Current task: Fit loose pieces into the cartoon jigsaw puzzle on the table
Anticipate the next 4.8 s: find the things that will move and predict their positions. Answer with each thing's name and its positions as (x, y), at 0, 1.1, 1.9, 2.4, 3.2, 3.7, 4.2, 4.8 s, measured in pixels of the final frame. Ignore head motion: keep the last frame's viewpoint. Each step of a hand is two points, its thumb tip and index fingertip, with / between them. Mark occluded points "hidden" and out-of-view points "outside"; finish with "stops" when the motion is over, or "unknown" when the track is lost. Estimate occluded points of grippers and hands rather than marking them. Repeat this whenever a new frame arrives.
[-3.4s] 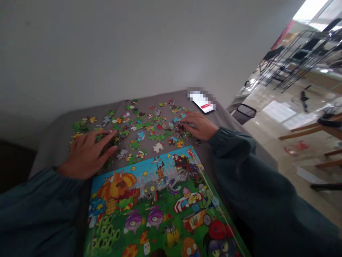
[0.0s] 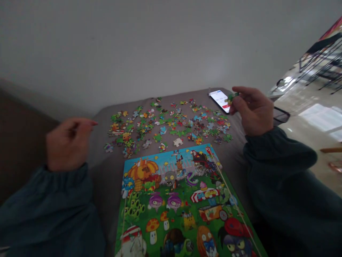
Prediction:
green and yellow jigsaw piece: (231, 98) (210, 111) (203, 115) (218, 105) (230, 98) (196, 158) (194, 162) (187, 167)
orange and yellow jigsaw piece: (114, 128) (114, 128) (122, 115) (126, 102) (162, 176) (175, 180) (183, 163) (183, 165)
right hand: (232, 99)/(230, 90) (211, 117)/(205, 110) (208, 118)/(201, 115) (218, 106)/(213, 101) (230, 99)/(228, 96) (198, 156)/(194, 158) (199, 165)/(197, 167) (195, 174)/(193, 171)

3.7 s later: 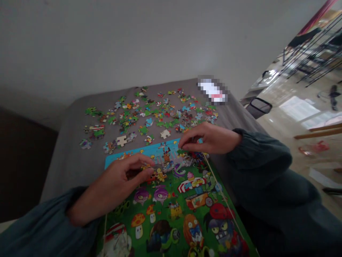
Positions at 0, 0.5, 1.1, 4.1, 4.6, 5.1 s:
green and yellow jigsaw piece: (182, 150) (181, 154) (175, 159) (171, 163) (170, 160) (172, 164)
orange and yellow jigsaw piece: (159, 174) (168, 155) (168, 157) (164, 166) stops
left hand: (157, 170)/(154, 169) (172, 153)/(168, 153) (165, 158)/(167, 155) (158, 189)/(170, 174) (155, 186)/(168, 177) (159, 181)/(171, 175)
right hand: (184, 148)/(180, 150) (186, 157)/(184, 159) (182, 166)/(181, 163) (176, 159)/(169, 160) (175, 159)/(163, 152) (177, 162)/(164, 156)

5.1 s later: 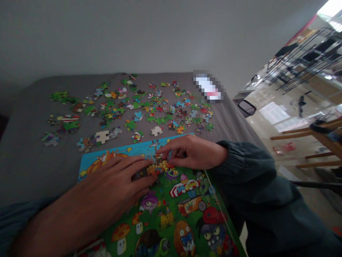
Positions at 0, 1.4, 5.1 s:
left hand: (147, 186)/(162, 178) (147, 196)/(162, 178) unknown
right hand: (169, 164)/(154, 156) (161, 169)/(154, 165) (179, 168)/(171, 162)

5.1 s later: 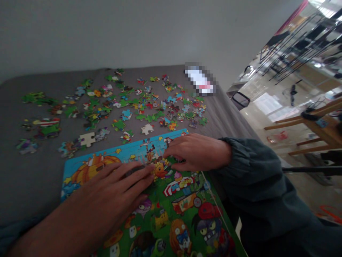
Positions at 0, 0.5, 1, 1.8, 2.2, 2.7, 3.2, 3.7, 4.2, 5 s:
right hand: (172, 167)/(164, 161) (172, 166)/(164, 160) (170, 166)/(163, 158) (169, 163)/(170, 164) (168, 166)/(163, 161) (164, 165)/(159, 158) (164, 164)/(159, 159) (165, 164)/(157, 159) (160, 168)/(157, 160) (163, 166)/(157, 161)

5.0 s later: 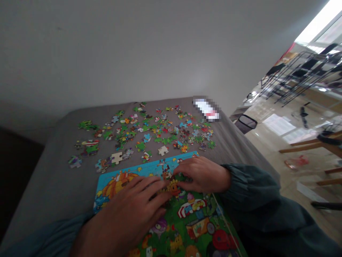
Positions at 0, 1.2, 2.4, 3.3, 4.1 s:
green and yellow jigsaw piece: (174, 188) (173, 190) outside outside outside
orange and yellow jigsaw piece: hidden (163, 192) outside outside hidden
left hand: (165, 205)/(172, 199) (171, 194)/(171, 173) outside outside outside
right hand: (178, 184)/(172, 180) (177, 185)/(172, 179) outside outside outside

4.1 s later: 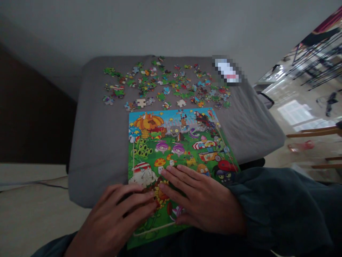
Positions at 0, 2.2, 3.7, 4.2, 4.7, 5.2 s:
left hand: (139, 213)/(157, 207) (130, 79)/(127, 81) (136, 108)/(138, 102) (140, 105)/(137, 97) (144, 105)/(139, 98) (144, 109)/(139, 102)
right hand: (173, 225)/(159, 187) (210, 80)/(203, 82) (184, 110)/(176, 106) (182, 114)/(174, 105) stops

